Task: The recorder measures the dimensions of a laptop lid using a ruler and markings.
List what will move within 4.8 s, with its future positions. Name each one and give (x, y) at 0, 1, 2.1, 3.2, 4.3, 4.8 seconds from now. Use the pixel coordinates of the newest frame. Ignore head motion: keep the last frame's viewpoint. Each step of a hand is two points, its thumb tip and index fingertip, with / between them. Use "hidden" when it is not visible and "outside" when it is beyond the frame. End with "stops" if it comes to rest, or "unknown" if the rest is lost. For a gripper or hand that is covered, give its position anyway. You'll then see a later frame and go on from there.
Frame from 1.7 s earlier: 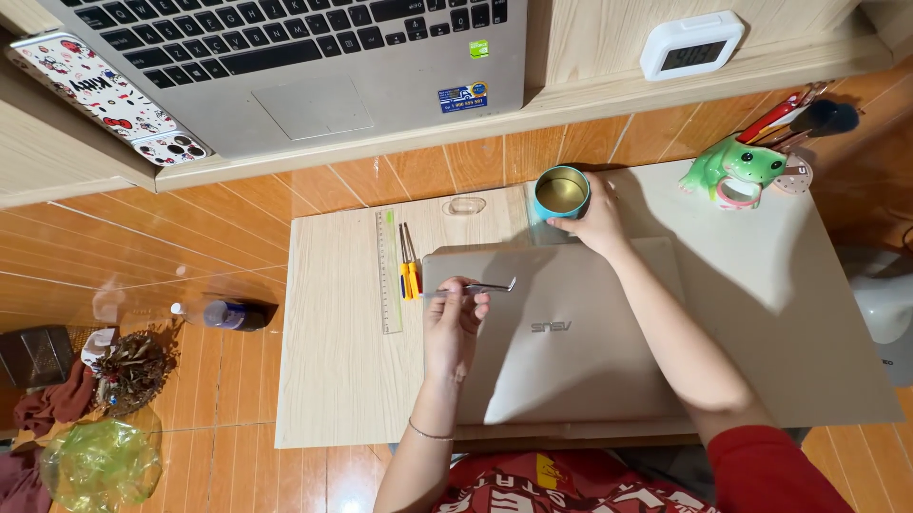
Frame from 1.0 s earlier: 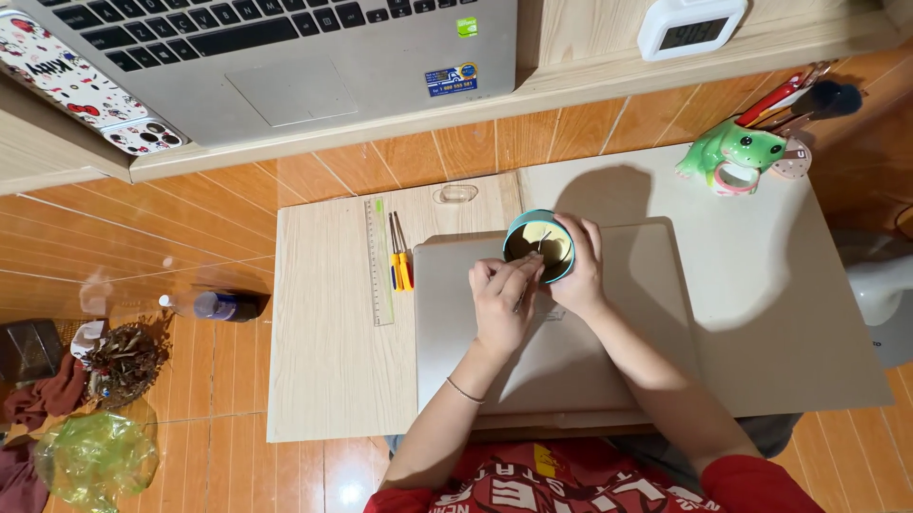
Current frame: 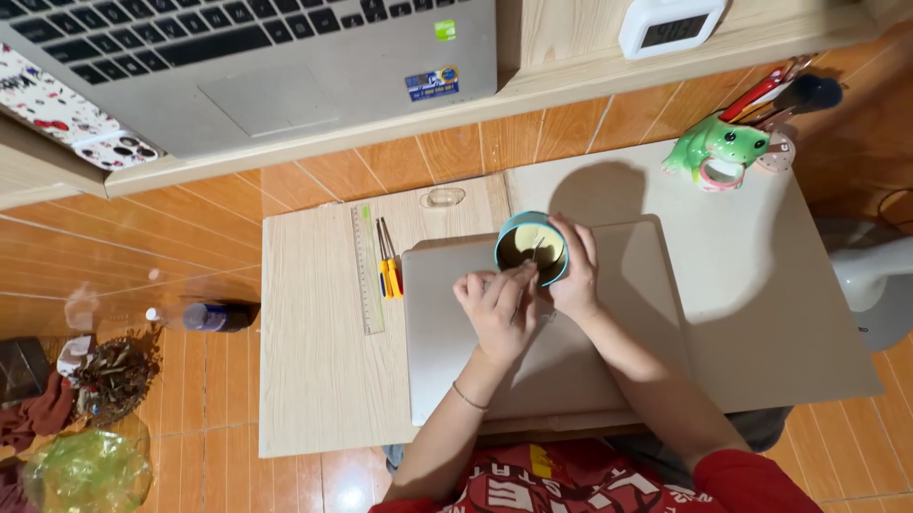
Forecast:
round turquoise tin: (532, 249) (530, 243) (544, 172) stops
curved metal tweezers: (531, 258) (521, 264) hidden (334, 269) stops
left hand: (531, 278)/(531, 263) (528, 268)/(526, 257) (337, 292)/(368, 269) (386, 310)/(361, 311) (373, 304)/(359, 313) (367, 301)/(345, 305)
right hand: (533, 252)/(556, 218) (521, 261)/(551, 217) (526, 223)/(564, 163) (529, 358)/(527, 321) (445, 430)/(424, 400) (447, 434)/(422, 404)

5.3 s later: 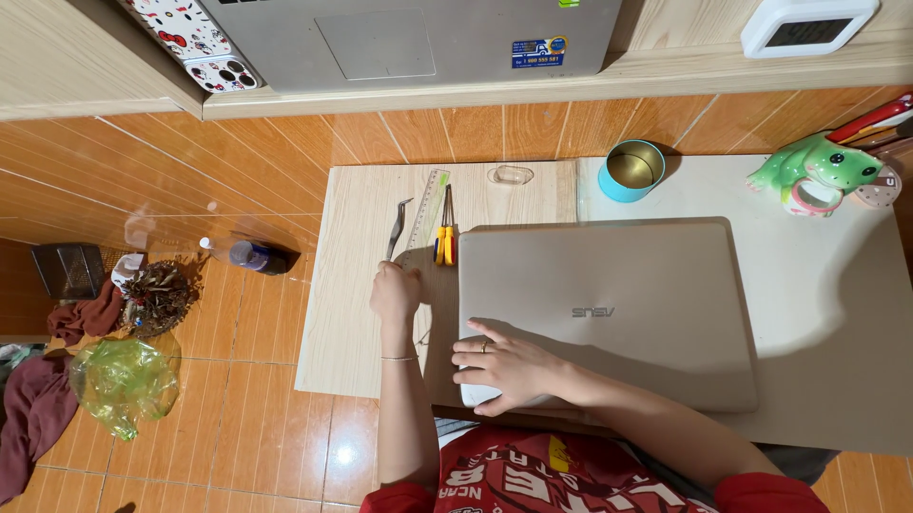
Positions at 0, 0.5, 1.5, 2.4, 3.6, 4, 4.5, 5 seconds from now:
clear ruler with green stripe: (421, 231) (398, 260) (340, 355) (548, 275) (518, 211) (510, 215) (515, 213) (535, 214)
closed ASUS laptop: (599, 315) (599, 315) (599, 315) (586, 328) (596, 323) stops
left hand: (416, 270)/(397, 273) (428, 325)/(399, 294) (293, 439)/(299, 433) (477, 321)/(476, 328) (474, 295)/(460, 265) stops
right hand: (476, 411)/(460, 379) (475, 410)/(454, 379) (530, 317)/(525, 288) (703, 313)/(738, 298) (516, 326)/(518, 269) stops

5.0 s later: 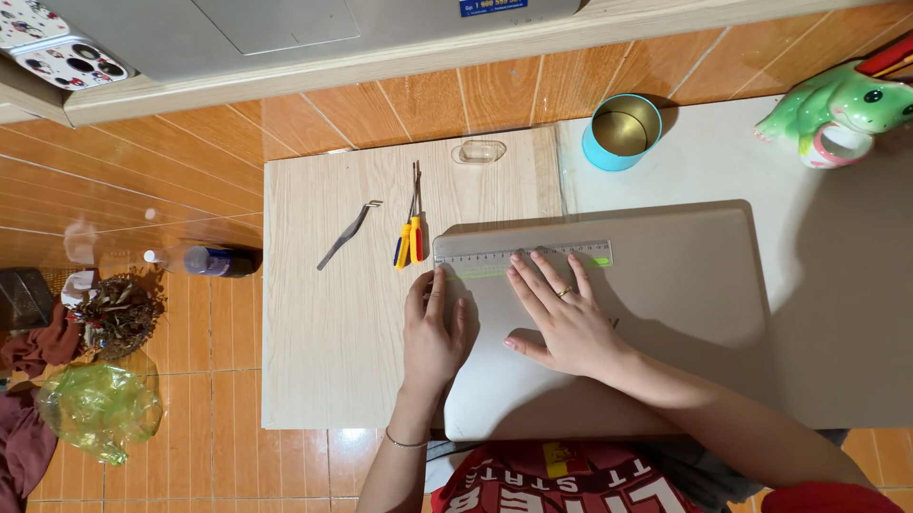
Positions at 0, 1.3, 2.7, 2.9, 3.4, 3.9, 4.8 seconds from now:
left hand: (460, 301)/(439, 267) (455, 300)/(439, 271) (452, 284)/(435, 254) (451, 285)/(435, 256) (452, 287)/(434, 256) (396, 240)/(391, 237) (400, 260)/(394, 228)
right hand: (508, 341)/(515, 268) (606, 268)/(609, 256) (602, 255)/(606, 238) stops

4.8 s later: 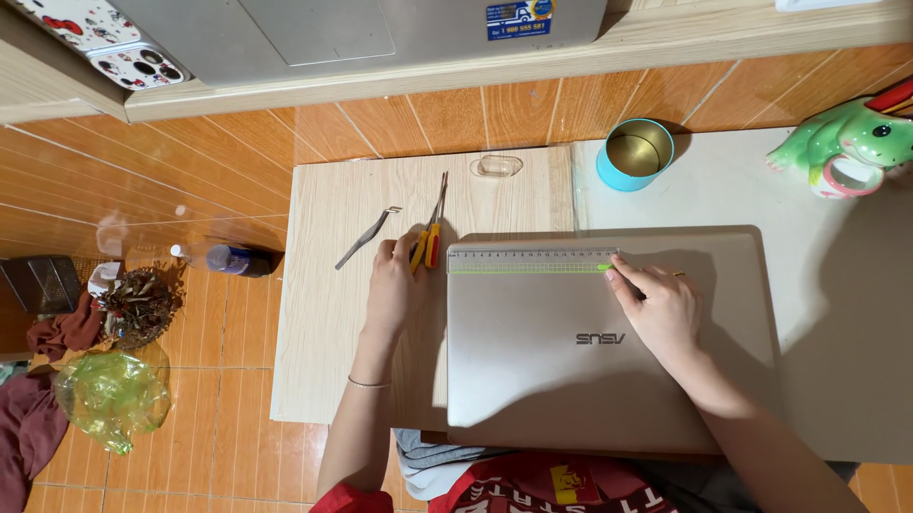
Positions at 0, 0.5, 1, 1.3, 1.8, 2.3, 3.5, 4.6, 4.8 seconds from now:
clear ruler with green stripe: (534, 262) (534, 262) (539, 262) (540, 261) (535, 259) (532, 259) (504, 259) (641, 290) (662, 287)
yellow and blue screwdriver: (424, 239) (371, 222) (562, 178) (569, 191) (573, 187) (577, 183) (606, 212) (617, 227) (617, 228)
left hand: (416, 265)/(413, 234) (377, 223)/(368, 216) (537, 145)/(571, 170) (603, 196)/(584, 201) (603, 196)/(586, 199) (601, 200)/(589, 193) (621, 236)/(604, 228) (622, 246)/(609, 231) (621, 248)/(608, 232)
right hand: (610, 272)/(616, 259) (612, 273)/(617, 260) (608, 275)/(611, 260) (608, 274)/(610, 259) (608, 272)/(611, 258) (607, 273)/(610, 259) (608, 275)/(609, 261) (727, 309)/(728, 295) (726, 317)/(735, 296)

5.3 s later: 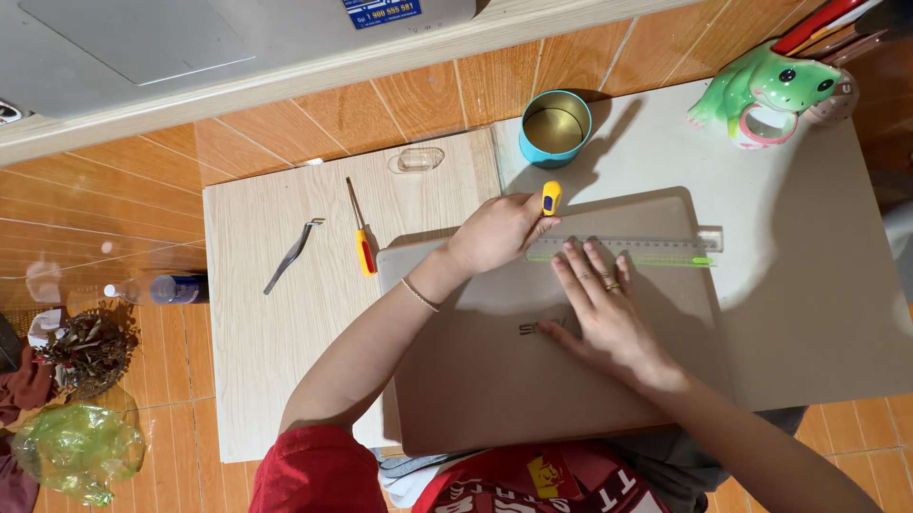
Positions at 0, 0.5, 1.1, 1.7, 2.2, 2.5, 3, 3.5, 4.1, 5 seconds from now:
clear ruler with green stripe: (625, 251) (644, 238) (645, 232) (637, 230) (636, 228) (638, 229) (639, 227) (639, 227) (639, 227) (647, 225)
right hand: (543, 325)/(561, 259) (572, 316)/(581, 254) (575, 305)/(583, 250) (566, 312)/(573, 252) (566, 308)/(573, 250) (568, 308)/(574, 250) (568, 307)/(574, 251) (567, 308)/(574, 251) (567, 308)/(573, 250) (572, 309)/(583, 251)

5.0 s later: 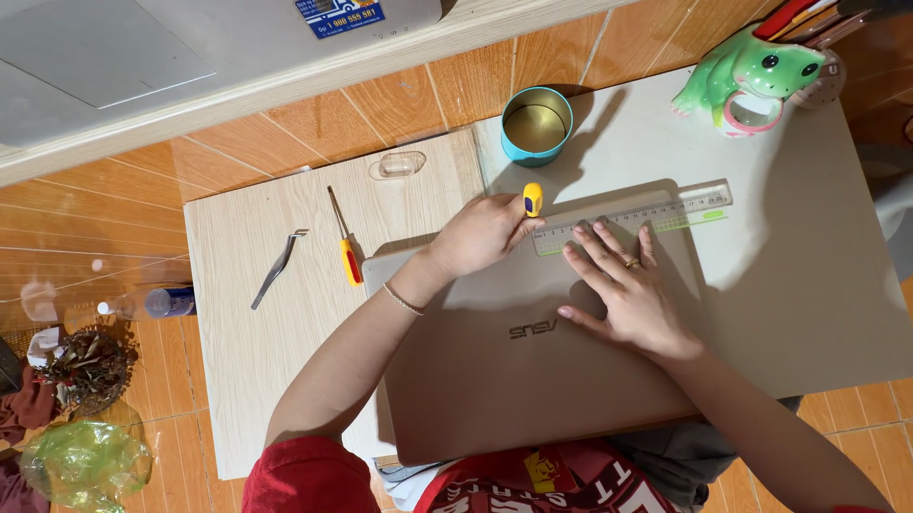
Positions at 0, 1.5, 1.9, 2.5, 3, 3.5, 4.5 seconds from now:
clear ruler with green stripe: (632, 221) (632, 220) (652, 209) (673, 207) (672, 208) (681, 208) (625, 220)
yellow and blue screwdriver: (532, 205) (529, 203) (633, 157) (673, 164) (669, 153) (697, 181) (498, 339)
left hand: (540, 225)/(527, 211) (540, 224)/(523, 216) (660, 184)/(654, 178) (682, 185)/(663, 179) (679, 182)/(662, 175) (678, 197)/(686, 175) (517, 315)/(535, 288)

